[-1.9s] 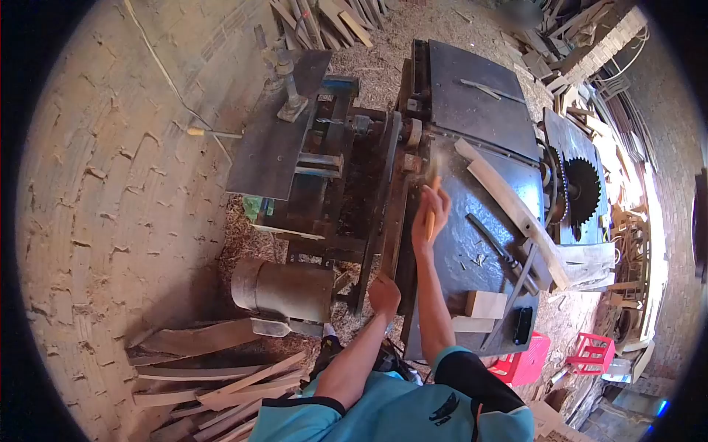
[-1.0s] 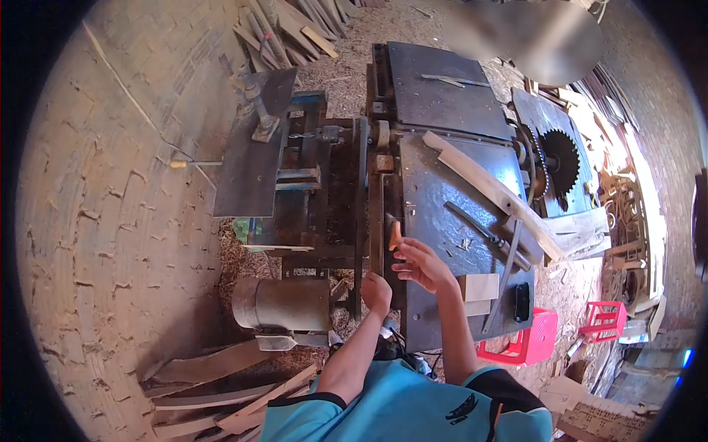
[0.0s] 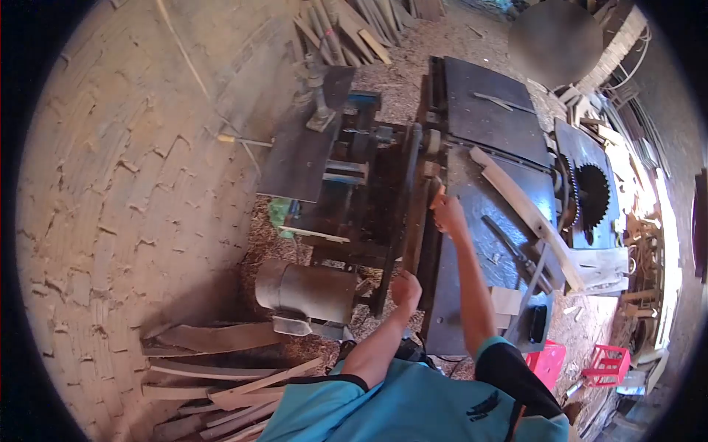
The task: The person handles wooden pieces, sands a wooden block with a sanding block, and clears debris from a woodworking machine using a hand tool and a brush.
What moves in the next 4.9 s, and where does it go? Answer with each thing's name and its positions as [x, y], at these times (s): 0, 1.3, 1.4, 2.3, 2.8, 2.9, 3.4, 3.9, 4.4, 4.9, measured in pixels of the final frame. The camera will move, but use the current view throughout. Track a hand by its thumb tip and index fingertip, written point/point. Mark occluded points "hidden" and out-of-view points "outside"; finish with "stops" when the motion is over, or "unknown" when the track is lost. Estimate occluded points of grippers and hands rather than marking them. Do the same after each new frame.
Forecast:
paintbrush with orange handle: [438, 194] [438, 196] [443, 190] [441, 197] [438, 202] [442, 192] [447, 189] [446, 192] [448, 196] [459, 188]
right hand: [445, 201]/[440, 195] [436, 214]/[435, 208] [439, 211]/[438, 205] [443, 208]/[439, 204] [434, 216]/[432, 210] [439, 211]/[436, 207] [444, 211]/[442, 205] [444, 214]/[441, 212] [441, 222]/[440, 214] [451, 217]/[460, 198]

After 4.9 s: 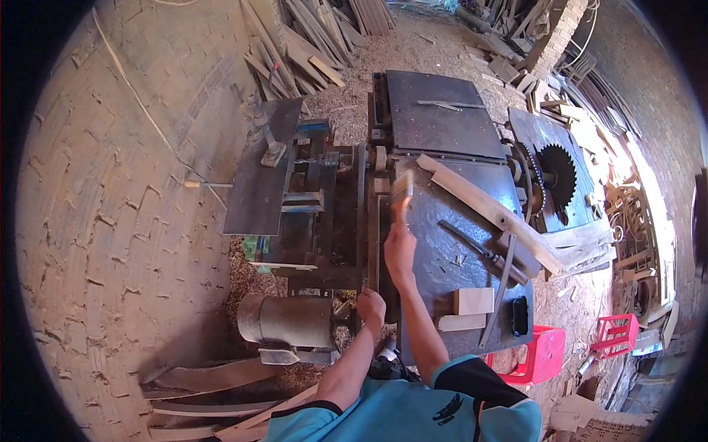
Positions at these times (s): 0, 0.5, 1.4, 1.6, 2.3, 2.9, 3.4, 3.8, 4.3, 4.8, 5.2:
paintbrush with orange handle: [402, 199] [406, 172] [390, 208] [395, 251] [434, 216] [426, 213] [431, 193] [420, 169] [404, 155] [392, 249] [395, 281]
right hand: [398, 229]/[404, 209] [425, 178]/[427, 170] [394, 176]/[401, 181] [386, 217]/[394, 225] [429, 213]/[431, 215] [427, 183]/[431, 195] [436, 176]/[440, 181] [421, 151]/[424, 157] [396, 154]/[403, 158] [392, 240]/[397, 247] [400, 268]/[400, 272]

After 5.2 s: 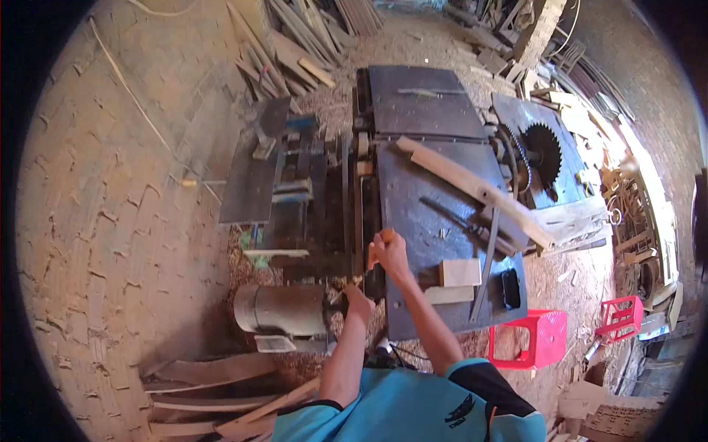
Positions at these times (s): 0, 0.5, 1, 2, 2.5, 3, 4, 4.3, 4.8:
paintbrush with orange handle: [375, 251] [375, 259] [378, 267] [375, 253] [381, 249] [372, 260] [369, 231] [363, 221] [374, 181]
left hand: [353, 277]/[362, 269] [345, 295]/[351, 281] [346, 289]/[351, 279] [353, 278]/[360, 269] [335, 291]/[338, 288] [347, 297]/[344, 285] [354, 261]/[362, 273] stops
right hand: [378, 237]/[380, 242] [376, 241]/[377, 249] [376, 251]/[379, 257] [374, 241]/[379, 245] [386, 245]/[388, 251] [368, 250]/[374, 254] [375, 217]/[376, 224] [366, 205]/[366, 209] [379, 170]/[380, 175]

